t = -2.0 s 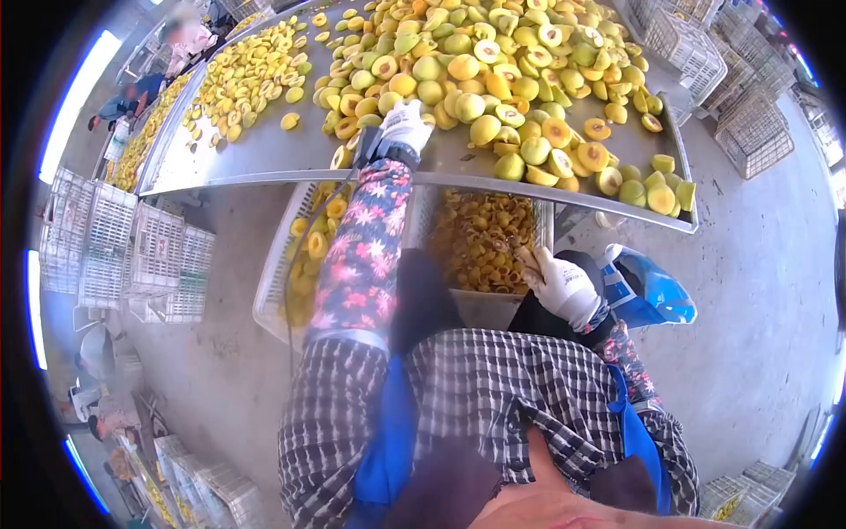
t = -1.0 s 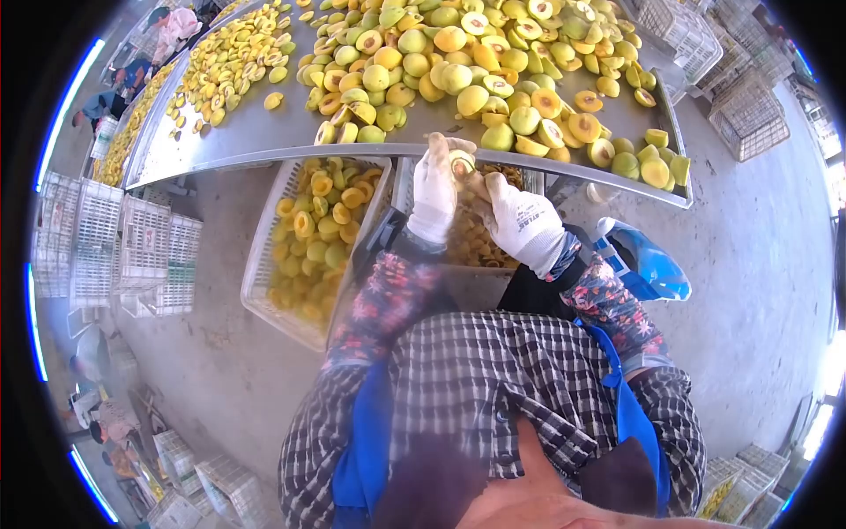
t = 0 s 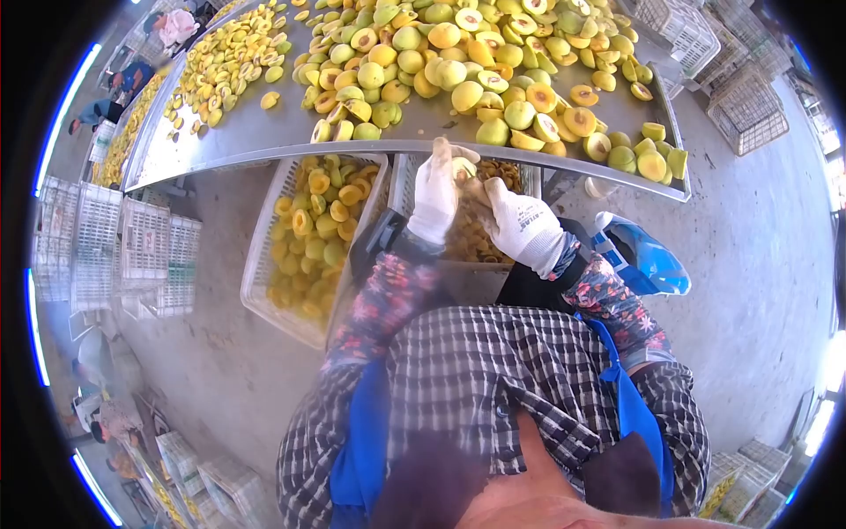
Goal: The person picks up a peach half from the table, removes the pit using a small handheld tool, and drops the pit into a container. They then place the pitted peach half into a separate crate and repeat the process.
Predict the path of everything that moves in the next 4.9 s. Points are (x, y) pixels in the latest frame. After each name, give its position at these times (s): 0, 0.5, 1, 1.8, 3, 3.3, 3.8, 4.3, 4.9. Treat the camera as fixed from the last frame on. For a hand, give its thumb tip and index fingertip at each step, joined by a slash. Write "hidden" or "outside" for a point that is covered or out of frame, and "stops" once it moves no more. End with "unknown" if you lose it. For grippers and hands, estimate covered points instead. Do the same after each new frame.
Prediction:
small pitting tool: (472, 186) (477, 181) (477, 205) (497, 220) (505, 174) (485, 159) (484, 185) (479, 190) (479, 194)
yellow-green peach half: (463, 169) (465, 161) (473, 188) hidden hidden hidden hidden hidden hidden
pale yellow peach half: hidden hidden hidden hidden (443, 135) (467, 143) (472, 168) (475, 170) (479, 176)
left hand: (433, 138)/(474, 159) (443, 147)/(471, 149) (470, 147)/(486, 183) (329, 164)/(316, 159) (410, 112)/(444, 110) (443, 124)/(461, 118) (456, 133)/(479, 143) (456, 130)/(482, 151) (469, 137)/(486, 154)
right hand: (481, 214)/(489, 193) (477, 206)/(482, 196) (478, 225)/(473, 202) (499, 236)/(496, 217) (508, 195)/(505, 168) (490, 182)/(492, 156) (486, 205)/(494, 197) (492, 192)/(470, 202) (490, 197)/(475, 217)

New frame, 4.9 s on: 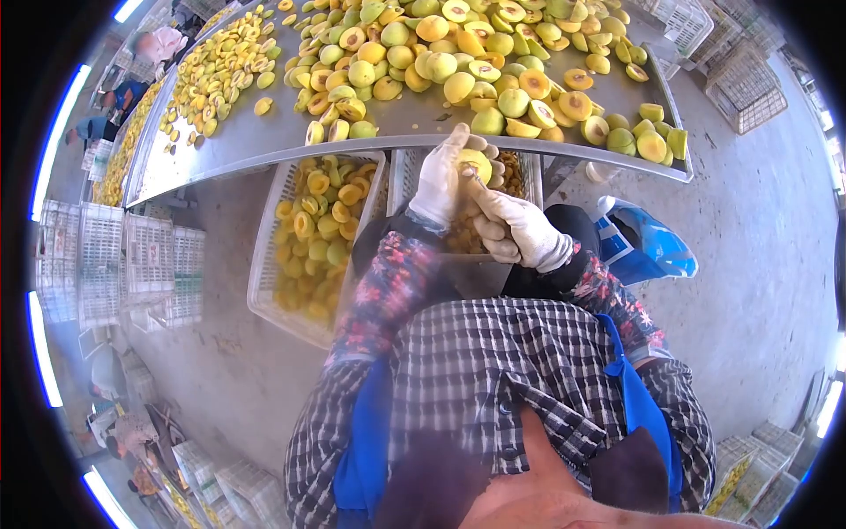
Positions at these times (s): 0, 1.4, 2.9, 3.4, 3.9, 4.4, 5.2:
small pitting tool: (475, 185) (492, 217) (484, 155) (472, 171) (489, 162) (481, 177) (482, 170)
yellow peach half: hidden hidden (464, 144) (457, 155) stops
left hand: (461, 128)/(479, 144) (358, 113)/(351, 94) (433, 127)/(453, 111) (421, 133)/(459, 130) (431, 137)/(452, 121) (424, 129)/(455, 141) (438, 132)/(455, 135)
right hand: (485, 188)/(472, 209) (500, 235)/(501, 208) (488, 183)/(490, 166) (480, 192)/(486, 172) (492, 185)/(495, 170) (486, 203)/(493, 183) (487, 195)/(493, 172)

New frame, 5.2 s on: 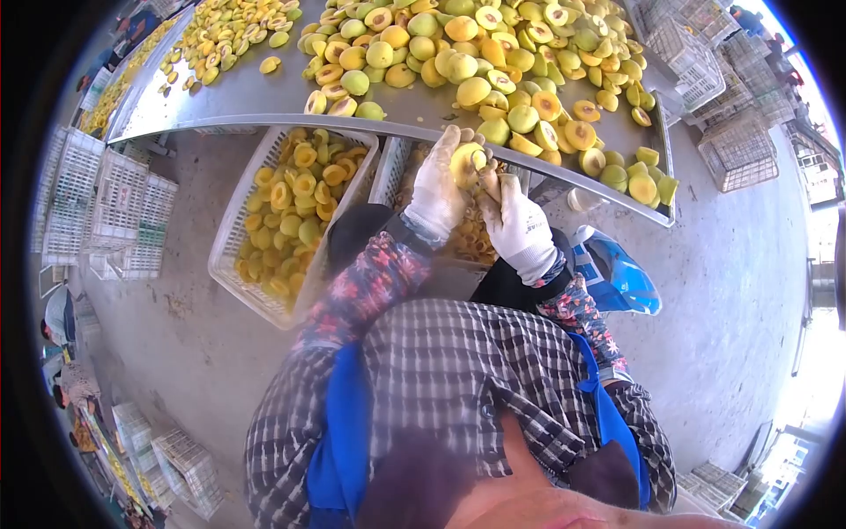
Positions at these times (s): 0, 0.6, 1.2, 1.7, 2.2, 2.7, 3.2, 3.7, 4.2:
small pitting tool: (486, 177) (478, 188) (473, 198) (475, 197) (476, 199) (477, 200) (478, 202) (473, 214) (467, 226)
yellow peach half: (467, 163) (472, 163) (470, 177) (473, 176) (478, 181) (486, 182) (406, 159) hidden hidden
left hand: (452, 130)/(467, 137) (458, 138)/(471, 146) (467, 150)/(475, 164) (470, 148)/(477, 163) (475, 150)/(483, 170) (487, 147)/(486, 163) (381, 127)/(399, 135) (356, 104)/(343, 97) (371, 91)/(362, 76)
right hand: (486, 202)/(496, 181) (477, 210)/(487, 198) (471, 218)/(473, 201) (476, 217)/(485, 208) (469, 217)/(465, 214) (462, 218)/(455, 217) (483, 218)/(469, 206) (471, 246)/(466, 229) (467, 244)/(472, 226)

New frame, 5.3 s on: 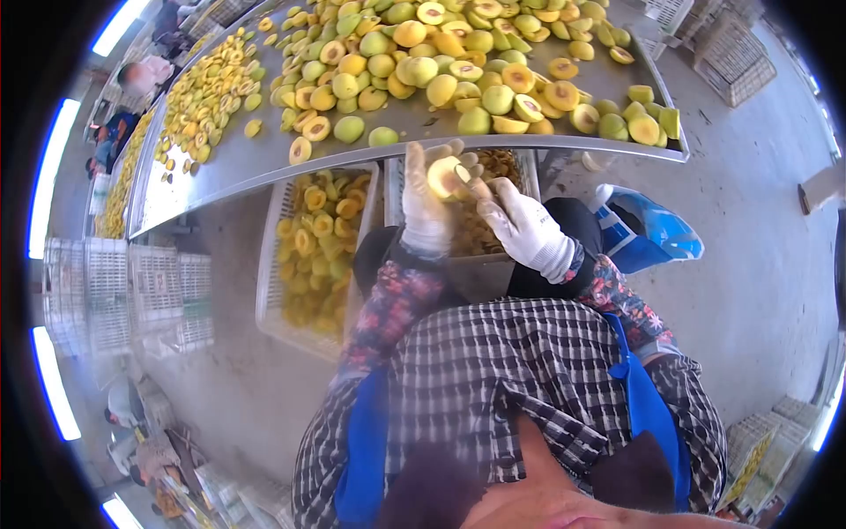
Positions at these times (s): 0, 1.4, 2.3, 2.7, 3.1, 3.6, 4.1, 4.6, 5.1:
small pitting tool: (476, 188) (471, 204) (471, 207) (461, 213) (443, 232) (475, 225) (486, 212) (454, 163) (461, 189)
yellow peach half: (447, 177) (455, 192) (465, 190) (455, 187) (397, 192) hidden hidden hidden hidden
small green peach half: (383, 138) (383, 138) (383, 138) (383, 138) (383, 138) (383, 138) (370, 118) (431, 151) (448, 166)
peach pit: hidden hidden hidden hidden (439, 217) (458, 211) (475, 195) hidden hidden
left hand: (406, 147)/(443, 151) (436, 155)/(467, 173) (449, 154)/(472, 175) (423, 150)/(448, 165) (364, 163)/(389, 172) (359, 131)/(349, 128) (343, 108)/(365, 97) (399, 130)/(430, 123) (425, 148)/(447, 147)
right hand: (484, 206)/(487, 193) (479, 226)/(481, 204) (478, 225)/(467, 211) (467, 230)/(466, 221) (455, 251)/(456, 240) (486, 237)/(482, 212) (492, 226)/(485, 183) (466, 184)/(464, 160) (468, 215)/(472, 190)

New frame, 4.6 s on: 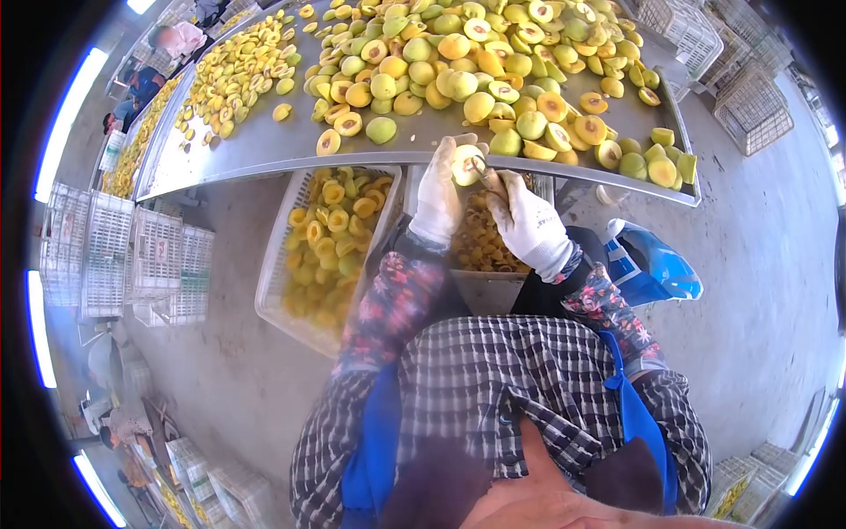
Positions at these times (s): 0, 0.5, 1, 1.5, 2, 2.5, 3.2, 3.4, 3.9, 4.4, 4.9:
small pitting tool: (489, 179) (490, 204) (490, 212) (494, 220) (495, 243) (487, 204) (490, 204) (488, 204) (497, 213) (499, 241) (498, 189)
small green peach half: (467, 164) (481, 181) (488, 190) (472, 186) hidden hidden hidden hidden hidden hidden hidden
golden peach half: (328, 143) (328, 143) (328, 143) (328, 143) (328, 143) (411, 138) (481, 180) (484, 181) (482, 182) hidden hidden
large green peach half: (381, 130) (381, 130) (381, 130) (381, 130) (381, 130) (381, 130) (381, 130) (381, 130) (381, 130) (383, 128) (446, 144)
left hand: (441, 139)/(470, 137) (464, 160)/(483, 163) (481, 156)/(497, 175) (469, 159)/(477, 168) (316, 143)/(298, 139) (415, 137)/(416, 113) (460, 154)/(485, 160) (462, 158)/(484, 159) (464, 158)/(475, 158) (388, 127)/(373, 115) (422, 121)/(448, 128)
right hand: (497, 200)/(498, 178) (494, 229)/(501, 206) (492, 234)/(496, 220) (506, 224)/(489, 236) (499, 258)/(499, 233) (497, 227)/(494, 206) (495, 224)/(493, 210) (491, 223)/(485, 214) (511, 216)/(493, 232) (502, 254)/(500, 243) (506, 212)/(504, 190)

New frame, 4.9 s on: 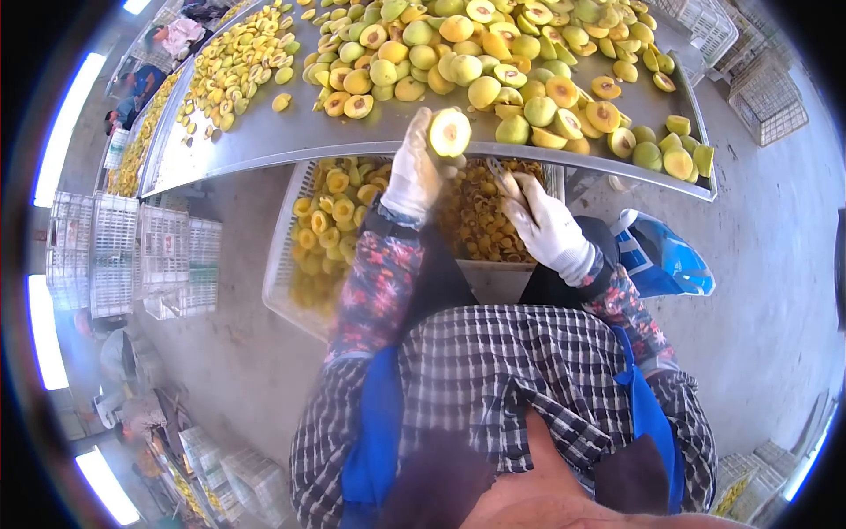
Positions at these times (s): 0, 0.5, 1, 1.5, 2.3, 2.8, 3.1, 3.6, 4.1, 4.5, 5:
small pitting tool: (505, 181) (505, 181) (503, 187) (503, 184) (495, 197) (479, 201) (478, 205) (499, 222) (451, 156) (456, 103) (456, 105)
large green peach half: (449, 132) (484, 164) (482, 170) (481, 167) (485, 174) (483, 179) (477, 178) hidden hidden hidden hidden
left hand: (422, 110)/(451, 116) (452, 145)/(488, 138) (455, 161)/(483, 146) (449, 157)/(480, 142) (457, 145)/(484, 156) (458, 140)/(479, 157) (447, 143)/(467, 153) (345, 208)/(323, 200) (363, 205)/(354, 179) (351, 195)/(340, 180) (342, 267)/(326, 246)
right hand: (513, 206)/(511, 182) (507, 206)/(516, 183) (508, 209)/(510, 188) (503, 212)/(509, 188) (500, 223)/(504, 197) (487, 214)/(474, 218) (478, 227)/(485, 215) (505, 239)/(499, 211) (450, 168)/(447, 140) (451, 123)/(459, 104) (450, 124)/(459, 101)

